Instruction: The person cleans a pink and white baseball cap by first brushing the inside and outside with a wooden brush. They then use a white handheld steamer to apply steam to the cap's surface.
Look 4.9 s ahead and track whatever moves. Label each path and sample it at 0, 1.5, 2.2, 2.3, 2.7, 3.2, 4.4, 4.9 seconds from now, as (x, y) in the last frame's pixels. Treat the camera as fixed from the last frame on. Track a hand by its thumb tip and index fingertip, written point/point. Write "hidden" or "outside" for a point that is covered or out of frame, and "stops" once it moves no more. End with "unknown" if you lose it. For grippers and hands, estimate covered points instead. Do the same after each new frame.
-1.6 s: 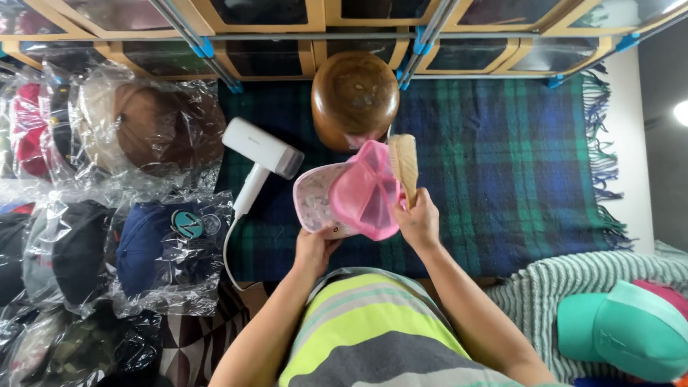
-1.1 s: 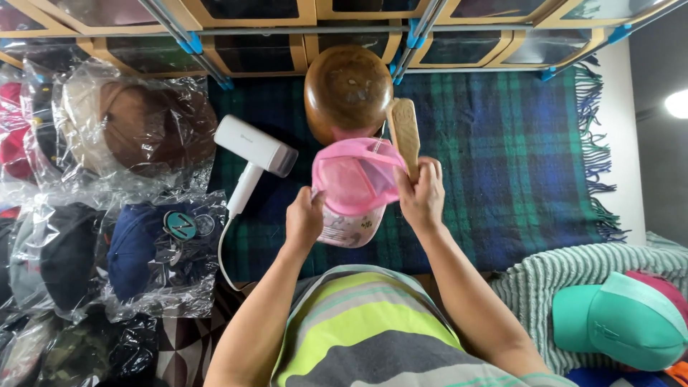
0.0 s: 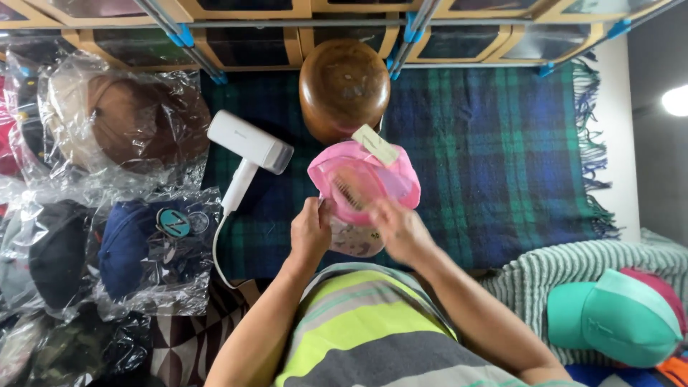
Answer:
pink and white baseball cap: (362, 193) (357, 190) (357, 196) (363, 197) (345, 197) (353, 177) (335, 171) (340, 164)
wooden brush: (357, 199) (359, 190) (372, 195) (392, 183) (390, 190) (356, 200) (359, 181) (335, 193)
left hand: (328, 203)/(322, 209) (330, 207)/(323, 215) (329, 198)/(320, 206) (328, 195)/(318, 204) (315, 187)/(302, 193) (301, 147)/(301, 142) (291, 173)/(294, 166) (290, 161)/(290, 157)
right hand: (368, 216)/(368, 208) (370, 213)/(369, 200) (387, 217)/(388, 203) (401, 202)/(404, 188) (400, 219)/(412, 212) (364, 218)/(374, 212) (380, 213)/(374, 188) (346, 217)/(341, 202)

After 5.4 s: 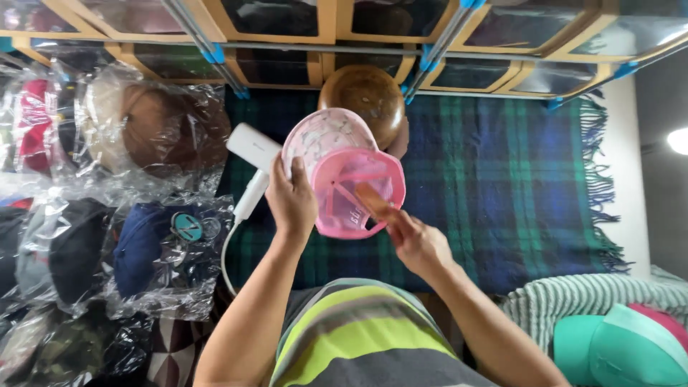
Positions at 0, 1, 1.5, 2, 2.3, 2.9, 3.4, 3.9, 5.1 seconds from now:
pink and white baseball cap: (344, 173) (339, 190) (373, 204) (363, 214) (364, 213) (356, 212) (361, 213) (347, 194) (368, 193)
wooden brush: (376, 205) (432, 184) (338, 207) (388, 170) (393, 167) (416, 164) (374, 182) (380, 211) (364, 208)
left hand: (296, 160)/(287, 152) (291, 183)/(276, 163) (335, 228)/(314, 186) (334, 237)/(314, 193) (335, 235)/(314, 194) (324, 231)/(301, 191) (319, 208)/(319, 197) (289, 194)/(290, 192) (316, 199)/(316, 196)
right hand: (388, 230)/(389, 219) (441, 218)/(449, 201) (368, 230)/(358, 217) (393, 199)/(401, 178) (396, 199)/(403, 179) (418, 195)/(432, 172) (387, 205)/(391, 183) (399, 236)/(394, 220) (367, 206)/(357, 205)

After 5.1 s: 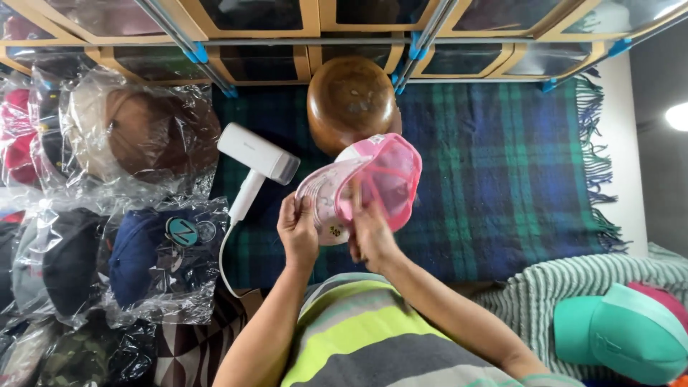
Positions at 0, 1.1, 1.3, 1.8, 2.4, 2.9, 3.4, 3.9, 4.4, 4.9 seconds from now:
pink and white baseball cap: (360, 188) (337, 190) (339, 190) (346, 178) (349, 181) (320, 189) (344, 200) (347, 210) (343, 202) (347, 203)
wooden brush: (357, 204) (364, 200) (352, 217) (350, 198) (342, 224) (415, 216) (431, 203) stops
left hand: (308, 198)/(308, 194) (290, 182)/(287, 176) (297, 174)/(292, 171) (324, 125)/(330, 119) (322, 130)/(326, 118) (266, 156)/(265, 142) (296, 238)/(283, 230) (319, 224)/(296, 210) (299, 196)/(295, 188) (309, 199)/(294, 176)
right hand: (359, 201)/(350, 201) (377, 225)/(374, 207) (365, 237)/(365, 223) (380, 198)/(394, 196) (386, 232)/(370, 219) (440, 239)/(428, 224) (420, 207)/(424, 193) (392, 181)/(388, 167) (381, 179)/(381, 166) (407, 154)/(400, 150)

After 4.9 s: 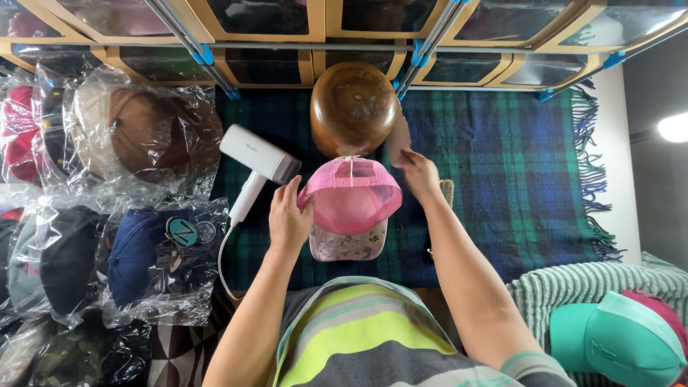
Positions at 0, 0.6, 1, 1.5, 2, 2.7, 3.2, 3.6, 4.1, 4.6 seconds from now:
pink and white baseball cap: (350, 206) (356, 212) (336, 200) (335, 202) (351, 204) (351, 211) (349, 204) (350, 210) stops
white curved cap insert: (399, 140) (379, 194) (357, 217) (332, 201) (353, 197) (352, 206) (359, 196) (357, 200) (358, 199) (351, 205)
left hand: (313, 201)/(299, 178) (346, 221)/(343, 201) (296, 200)/(312, 195) (308, 203)/(303, 199) (325, 183)/(321, 189) (318, 206)/(319, 209) (320, 200)/(322, 206) (314, 214)/(313, 205) (319, 207)/(305, 191) (318, 203)/(320, 205)
right hand: (410, 159)/(403, 156) (423, 222)/(424, 213) (411, 221)/(403, 214) (357, 218)/(351, 201) (382, 194)/(385, 186) (385, 196)/(384, 195) (335, 233)/(341, 223) (334, 238)/(335, 222) (333, 235)/(332, 222) (371, 215)/(374, 213)

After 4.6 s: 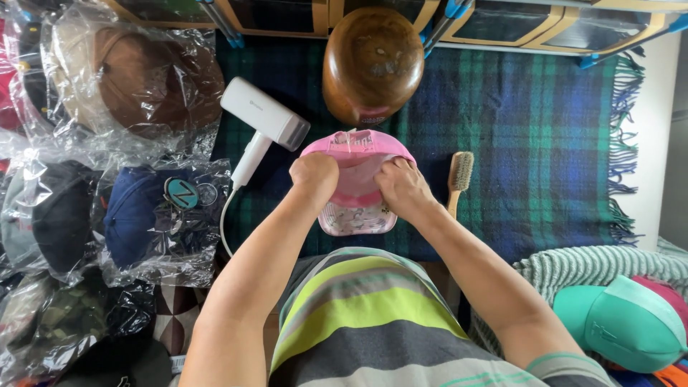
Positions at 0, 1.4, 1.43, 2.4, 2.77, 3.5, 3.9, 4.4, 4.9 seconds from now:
pink and white baseball cap: (357, 181) (368, 180) (369, 181) (360, 183) (360, 183) (367, 182) (382, 184) (380, 85) (374, 85)
white curved cap insert: (359, 176) (376, 177) (378, 176) (360, 186) (360, 187) hidden hidden hidden hidden
left hand: (323, 171)/(326, 173) (368, 175)/(369, 172) (367, 175)/(368, 172) (333, 203)/(338, 179) (340, 184)/(341, 181) (328, 202)/(331, 202) (336, 151)/(341, 125) (339, 54)/(346, 37) (327, 31)/(341, 35)
right hand: (380, 188)/(383, 186) (388, 192)/(390, 187) (389, 191)/(390, 185) (372, 197)/(377, 182) (373, 207)/(376, 186) (389, 182)/(391, 176) (422, 151)/(418, 129) (433, 56)/(425, 40) (427, 32)/(415, 26)

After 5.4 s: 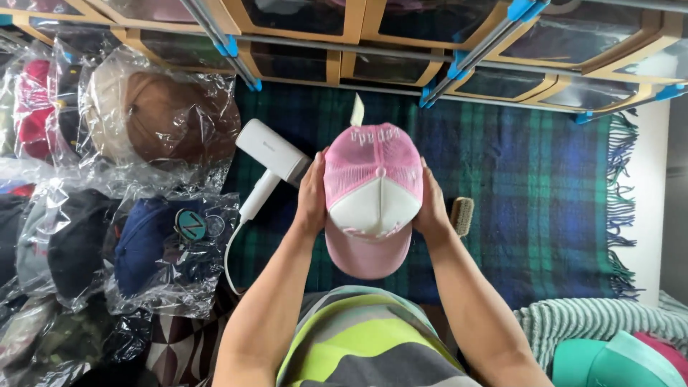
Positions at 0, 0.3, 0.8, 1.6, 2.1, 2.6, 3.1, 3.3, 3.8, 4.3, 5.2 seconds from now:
pink and white baseball cap: (372, 199) (362, 215) (358, 217) (359, 214) (360, 219) (356, 223) (356, 220) (359, 217) (359, 220) (360, 217) (359, 223)
wooden brush: (461, 219) (461, 219) (461, 219) (461, 219) (461, 219) (461, 219) (456, 228) (455, 229) (376, 186) (386, 193) (423, 208)
left hand: (320, 153)/(332, 149) (311, 176)/(320, 166) (310, 173)/(322, 166) (321, 235)/(322, 229) (309, 225)/(303, 206) (335, 164)/(345, 158) (318, 225)/(298, 195) (348, 229)/(318, 196) (335, 180)/(336, 158) (335, 179)/(337, 158) (344, 161)/(348, 147)
right hand: (427, 162)/(412, 155) (415, 188)/(406, 172) (409, 168)/(397, 159) (389, 244)/(392, 241) (410, 231)/(411, 216) (386, 169)/(378, 157) (445, 238)/(469, 232) (445, 248)/(458, 242) (402, 209)/(393, 196) (413, 216)/(406, 193) (424, 229)/(425, 208)

